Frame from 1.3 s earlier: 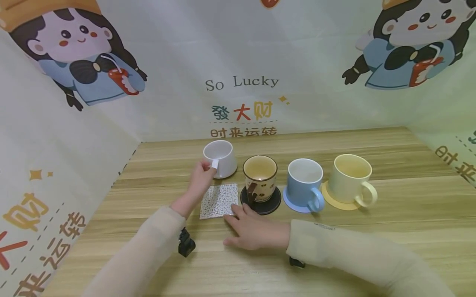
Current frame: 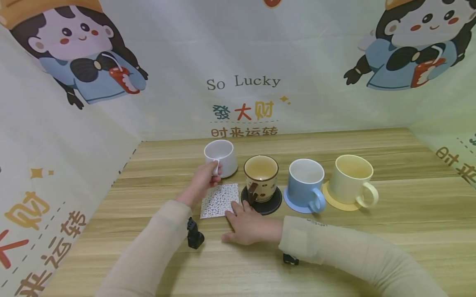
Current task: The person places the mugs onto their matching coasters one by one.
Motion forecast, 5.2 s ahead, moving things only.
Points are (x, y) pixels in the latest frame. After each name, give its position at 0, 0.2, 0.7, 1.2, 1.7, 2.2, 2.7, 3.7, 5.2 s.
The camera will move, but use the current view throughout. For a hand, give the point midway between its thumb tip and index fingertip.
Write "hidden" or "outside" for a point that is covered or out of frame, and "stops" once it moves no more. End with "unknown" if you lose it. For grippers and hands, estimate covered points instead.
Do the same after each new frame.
white mug: (221, 158) (221, 158) (220, 158) (217, 160) (216, 161) (214, 164) (215, 169) (216, 180) hidden
left hand: (216, 163) (215, 163) (214, 163) (210, 164) (208, 165) (205, 167) (204, 173) (203, 185) unknown

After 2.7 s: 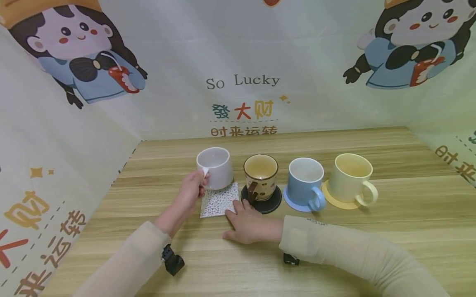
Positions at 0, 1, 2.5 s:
white mug: (215, 168) (216, 179) hidden
left hand: (204, 172) (203, 184) unknown

